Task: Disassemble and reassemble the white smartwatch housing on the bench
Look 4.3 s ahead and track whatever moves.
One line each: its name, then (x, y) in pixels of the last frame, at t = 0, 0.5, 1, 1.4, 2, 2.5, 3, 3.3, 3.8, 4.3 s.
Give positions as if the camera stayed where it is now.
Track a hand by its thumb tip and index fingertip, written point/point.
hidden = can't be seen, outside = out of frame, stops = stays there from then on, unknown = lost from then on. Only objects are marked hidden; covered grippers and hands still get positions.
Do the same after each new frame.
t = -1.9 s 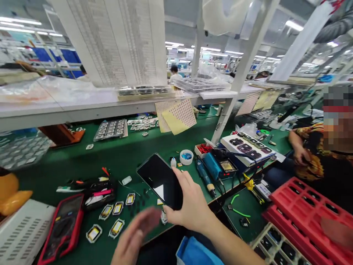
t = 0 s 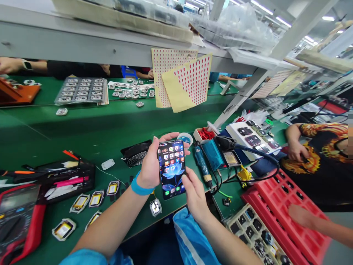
black smartphone: (173, 169) (173, 168) (174, 170) (172, 169) (171, 170) (173, 170) (174, 172) (173, 173) (172, 175) (175, 175)
left hand: (161, 133)/(178, 135) (160, 134)/(177, 136) (162, 135)/(180, 138) (160, 133)/(178, 137) (157, 133)/(178, 136) (159, 135)/(178, 137) (162, 136)/(181, 139) (160, 135)/(181, 139) (160, 136)/(182, 141) (164, 138)/(185, 142)
right hand: (180, 177)/(176, 167) (184, 177)/(179, 166) (177, 181)/(177, 171) (174, 191)/(176, 167) (175, 193)/(177, 168) (173, 187)/(177, 169) (179, 182)/(177, 174) (183, 185)/(178, 176) (179, 189)/(177, 176) (177, 192)/(180, 172)

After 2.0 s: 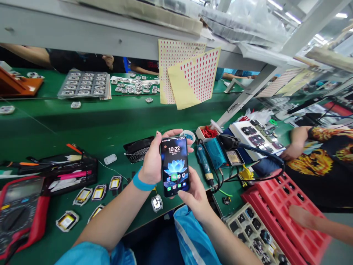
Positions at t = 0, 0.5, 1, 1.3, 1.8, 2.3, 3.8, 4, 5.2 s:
black smartphone: (175, 166) (176, 166) (177, 169) (177, 169) (176, 171) (179, 172) (179, 172) (180, 172) (195, 153)
left hand: (162, 128)/(182, 132) (164, 130)/(183, 134) (166, 132)/(185, 136) (165, 131)/(185, 135) (164, 132)/(186, 137) (169, 134)/(189, 138) (170, 134)/(190, 139) (170, 134)/(190, 139) (190, 119)/(194, 116)
right hand: (178, 190)/(180, 165) (176, 184)/(180, 165) (182, 178)/(180, 170) (186, 182)/(181, 172) (182, 186)/(180, 173) (180, 189)/(183, 169) (178, 182)/(183, 165) (179, 182)/(183, 165) (181, 180)/(195, 155)

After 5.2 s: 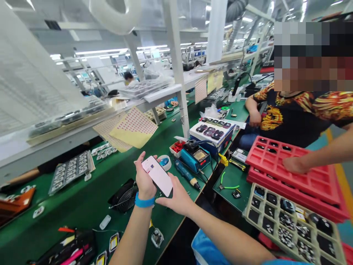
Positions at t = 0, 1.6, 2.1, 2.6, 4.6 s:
black smartphone: (157, 176) (175, 140) (176, 144) (159, 146) (72, 209)
left hand: (134, 158)/(143, 152) (168, 120)/(169, 120) (166, 122)/(168, 120) (148, 135)/(154, 133) (72, 221)/(85, 200)
right hand: (157, 203)/(164, 176) (181, 159)/(174, 137) (182, 179)/(173, 156) (177, 173)/(172, 153) (104, 213)/(84, 184)

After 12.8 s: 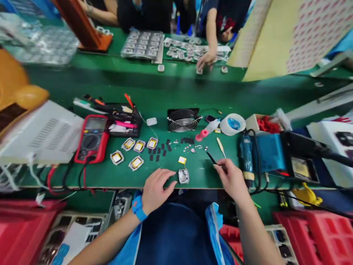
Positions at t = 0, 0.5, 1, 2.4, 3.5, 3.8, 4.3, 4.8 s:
black tweezers: (213, 160) (219, 167) (232, 166) (232, 166) (232, 166) (232, 166) (214, 166) (202, 172)
left hand: (176, 180)/(176, 175) (185, 178)/(187, 168) (181, 177)/(186, 168) (147, 149)/(153, 144) (197, 192)/(206, 174) (172, 174)/(175, 167) (179, 182)/(184, 167) (183, 189)/(182, 170)
right hand: (214, 164)/(215, 165) (216, 168)/(212, 172) (214, 165)/(216, 165) (215, 166)/(213, 167) (229, 211)/(239, 181) (216, 177)/(215, 183) (218, 171)/(219, 175) (207, 177)/(211, 174)

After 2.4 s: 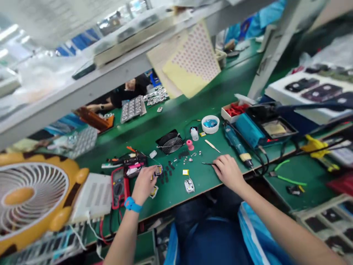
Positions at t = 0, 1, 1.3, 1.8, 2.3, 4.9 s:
black tweezers: (208, 163) (208, 163) (208, 163) (205, 166) (201, 175) (212, 165)
left hand: (155, 176)/(159, 171) (193, 191)/(193, 174) (178, 187)/(179, 180) (191, 192)/(189, 178) (195, 197)/(188, 181) unknown
right hand: (213, 165)/(213, 167) (215, 193)/(212, 167) (214, 174)/(218, 179) (216, 168)/(220, 171) (209, 177)/(214, 174) (239, 172)/(243, 177)

